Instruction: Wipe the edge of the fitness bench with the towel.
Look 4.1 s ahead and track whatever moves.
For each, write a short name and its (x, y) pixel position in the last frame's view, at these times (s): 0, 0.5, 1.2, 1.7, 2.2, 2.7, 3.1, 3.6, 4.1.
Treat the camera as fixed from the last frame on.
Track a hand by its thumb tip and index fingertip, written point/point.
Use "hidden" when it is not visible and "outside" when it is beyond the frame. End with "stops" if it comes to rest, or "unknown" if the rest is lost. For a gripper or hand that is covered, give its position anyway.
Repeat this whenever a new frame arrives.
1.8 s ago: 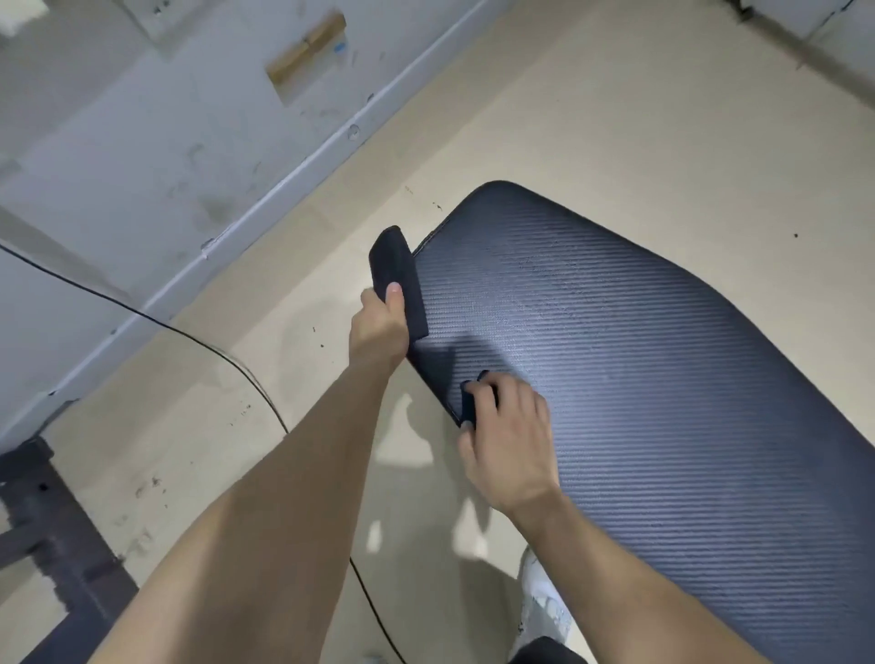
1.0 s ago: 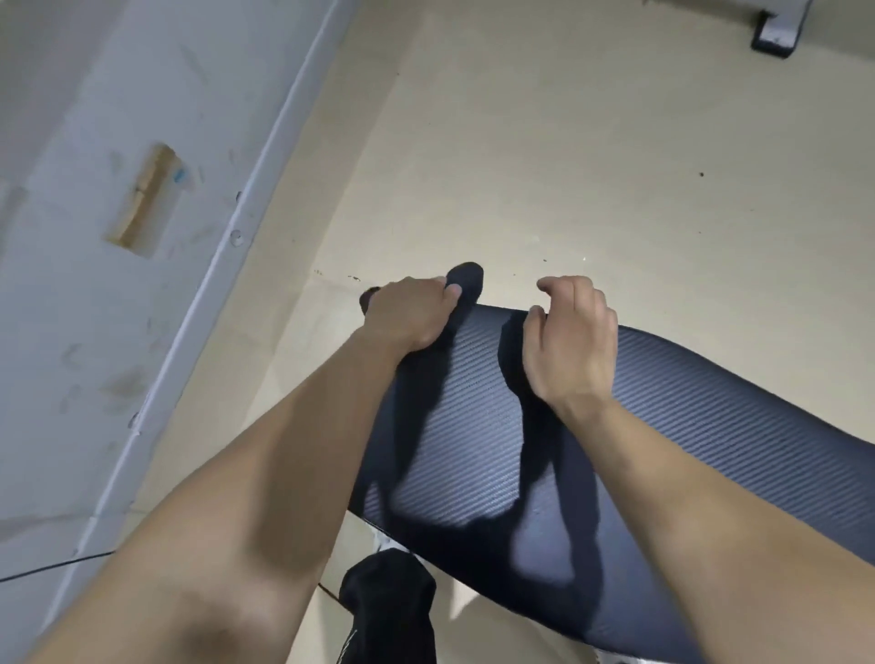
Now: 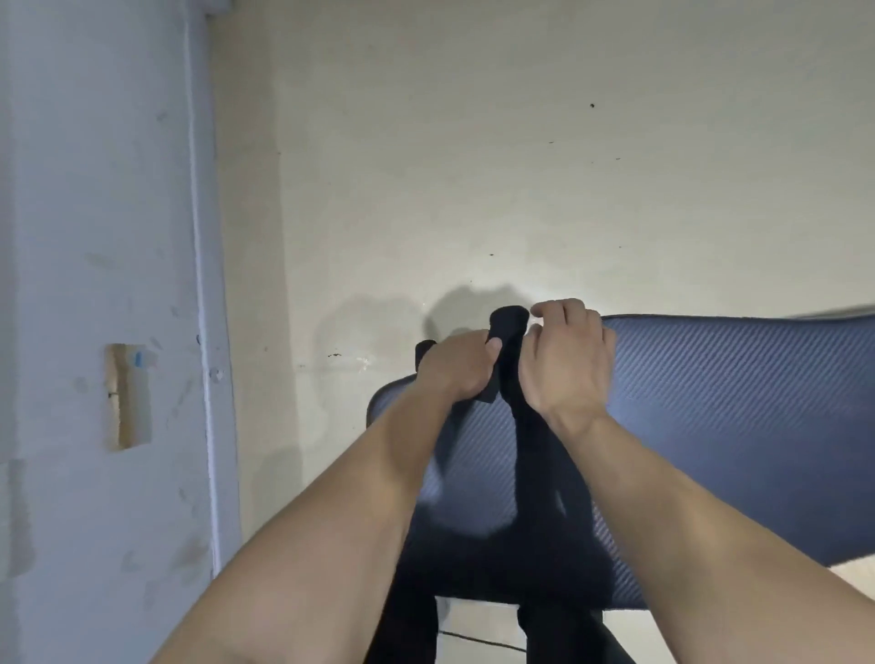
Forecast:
black towel: (503, 342) (557, 332) (618, 321) (674, 324) (847, 323) (620, 322) (711, 321) outside outside
left hand: (494, 335)/(487, 361) (542, 324)/(538, 341) (600, 314)/(602, 316) (667, 315)/(672, 313) (835, 308)/(812, 330) (586, 316)/(581, 331) (705, 304)/(675, 323) outside outside
right hand: (540, 327)/(538, 312) (594, 351)/(649, 348) (598, 361)/(653, 337) (589, 348)/(641, 339) (782, 332)/(841, 344) (631, 328)/(660, 357) (698, 323)/(725, 351) outside outside

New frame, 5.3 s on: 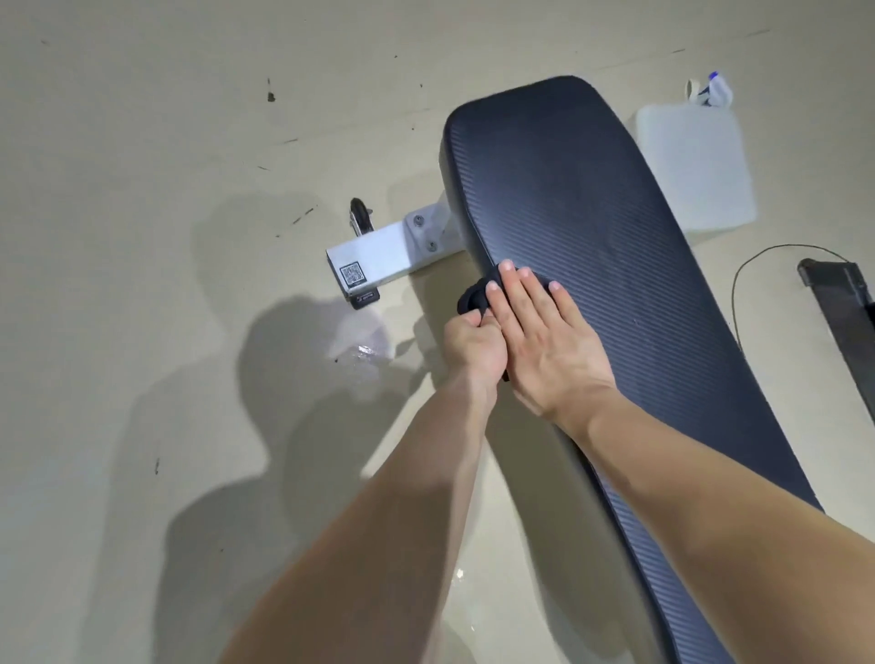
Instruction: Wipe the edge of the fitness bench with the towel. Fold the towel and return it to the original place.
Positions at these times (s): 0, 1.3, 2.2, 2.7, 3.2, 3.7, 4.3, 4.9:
black towel: (484, 294) (417, 204) (422, 151) (476, 68) (565, 40) hidden hidden (817, 285)
left hand: (491, 313)/(507, 319) (457, 229)/(473, 228) (401, 118)/(417, 108) (466, 63)/(479, 93) (571, 30)/(563, 67) (672, 122)/(661, 134) (784, 338)/(760, 346) (829, 246)/(817, 245)
right hand: (508, 334)/(504, 273) (453, 198)/(448, 189) (408, 115)/(421, 125) (472, 71)/(484, 92) (567, 58)/(556, 82) (661, 154)/(658, 153) (759, 361)/(755, 364) (869, 269)/(792, 273)

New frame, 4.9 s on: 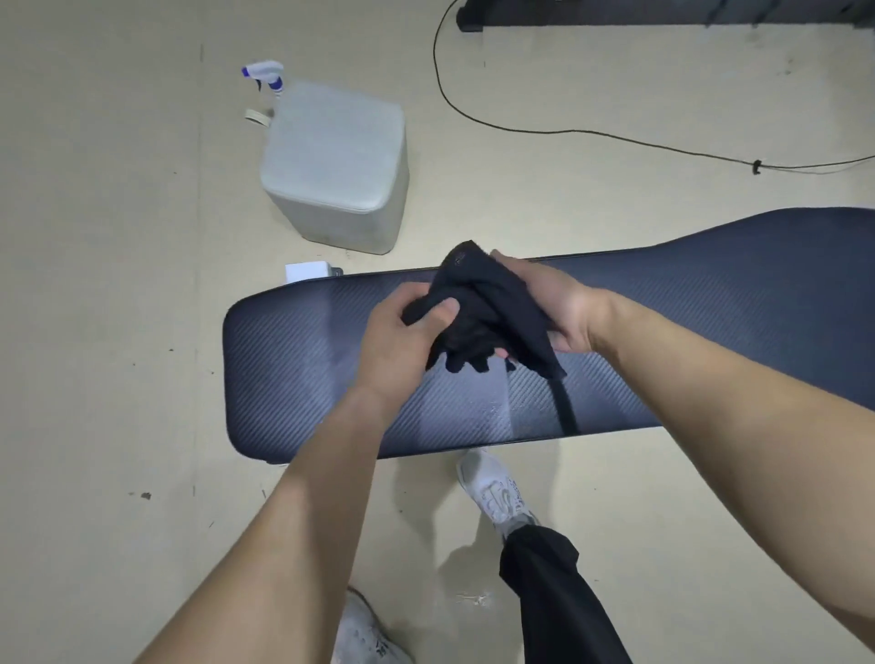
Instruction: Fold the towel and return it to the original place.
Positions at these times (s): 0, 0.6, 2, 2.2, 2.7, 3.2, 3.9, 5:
black towel: (481, 312) (387, 335) (422, 414) (378, 441) (380, 331) (393, 360) (423, 329) (425, 368)
left hand: (456, 306)/(452, 298) (383, 311)/(409, 313) (298, 424)/(247, 482) (277, 381)/(247, 436) (276, 306)/(284, 305) (325, 412)/(321, 403) (463, 376)/(455, 339) (403, 373)/(383, 322)
right hand: (484, 255)/(466, 314) (421, 341)/(403, 321) (500, 286)/(497, 309) (507, 281)/(485, 299) (479, 256)/(476, 265) (490, 366)/(496, 367) (411, 338)/(419, 339) (444, 375)/(458, 367)

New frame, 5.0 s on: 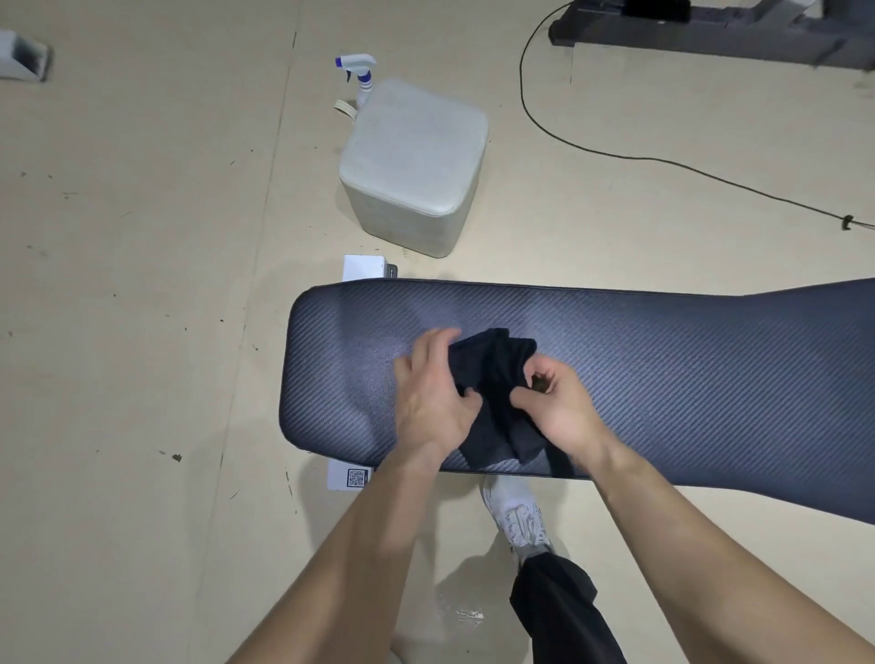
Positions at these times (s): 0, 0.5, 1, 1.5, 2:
black towel: (494, 389) (482, 391) (477, 379) (401, 329) (387, 212)
left hand: (467, 389)/(456, 334) (449, 374)/(438, 364) (446, 367)/(431, 340) (369, 338)/(349, 333) (347, 179)/(360, 174)
right hand: (512, 399)/(532, 395) (507, 374)/(507, 365) (494, 348)/(525, 340) (425, 345)/(424, 320) (407, 199)/(394, 181)

